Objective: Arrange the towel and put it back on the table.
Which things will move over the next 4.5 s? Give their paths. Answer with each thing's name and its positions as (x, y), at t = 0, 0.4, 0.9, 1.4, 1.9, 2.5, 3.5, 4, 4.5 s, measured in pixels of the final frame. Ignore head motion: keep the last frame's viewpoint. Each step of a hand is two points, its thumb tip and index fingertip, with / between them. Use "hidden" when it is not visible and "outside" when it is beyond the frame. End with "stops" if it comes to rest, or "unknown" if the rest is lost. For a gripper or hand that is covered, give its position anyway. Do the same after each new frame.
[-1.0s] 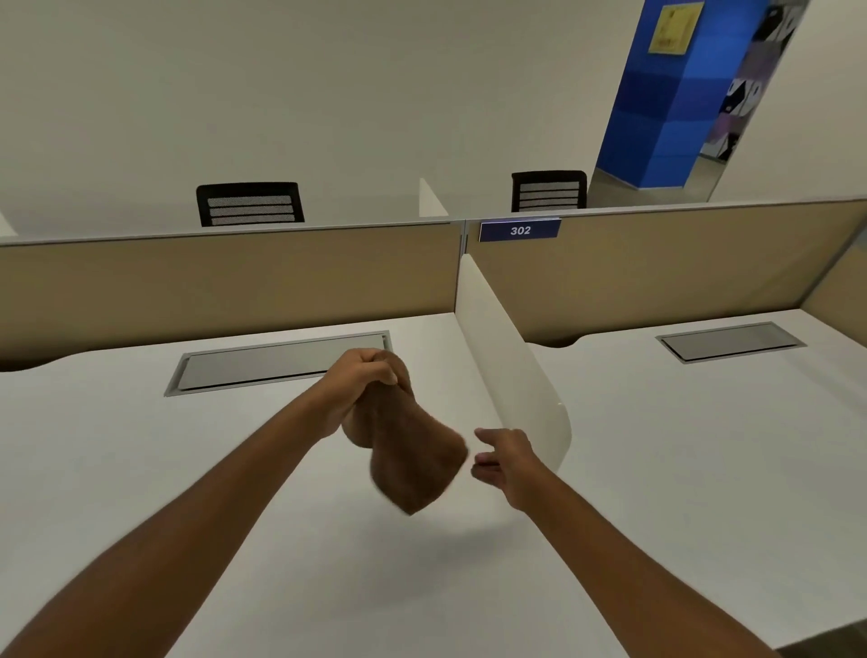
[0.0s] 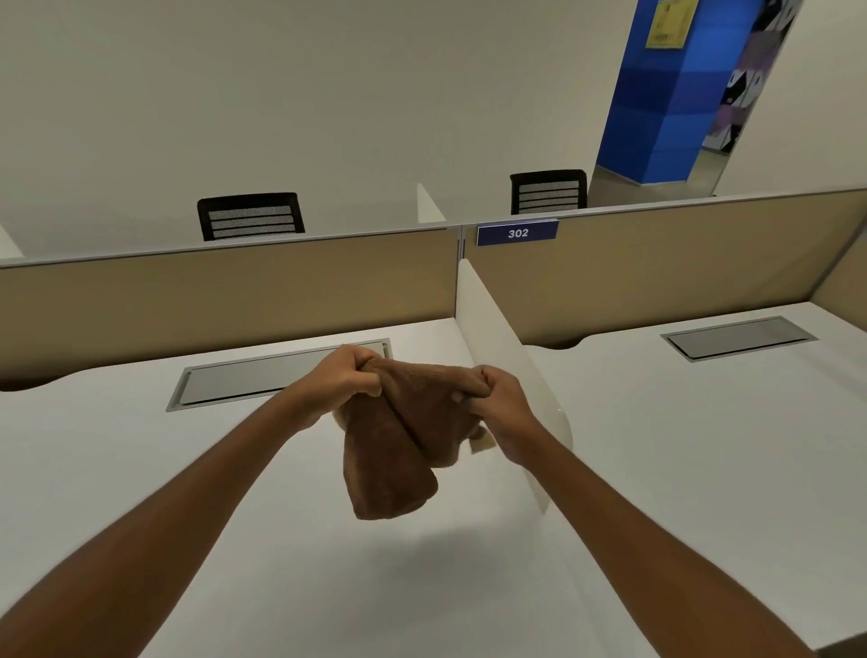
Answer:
brown towel: (406, 434) (414, 435) (431, 442) (413, 426) (419, 426) (435, 441) (434, 437) (446, 444) (440, 441)
left hand: (377, 389)/(374, 385) (411, 431)/(407, 403) (430, 423)/(435, 397) (422, 378)/(424, 368) (405, 371)/(395, 378) (395, 412)/(348, 388) (400, 417)/(400, 415) (422, 410)/(414, 408) (416, 412)/(412, 414)
right hand: (452, 393)/(459, 389) (433, 369)/(434, 363) (428, 356)/(440, 338) (462, 404)/(421, 435) (448, 411)/(453, 392) (466, 409)/(479, 392) (484, 411)/(478, 405) (473, 403)/(477, 397) (478, 392)/(491, 368)

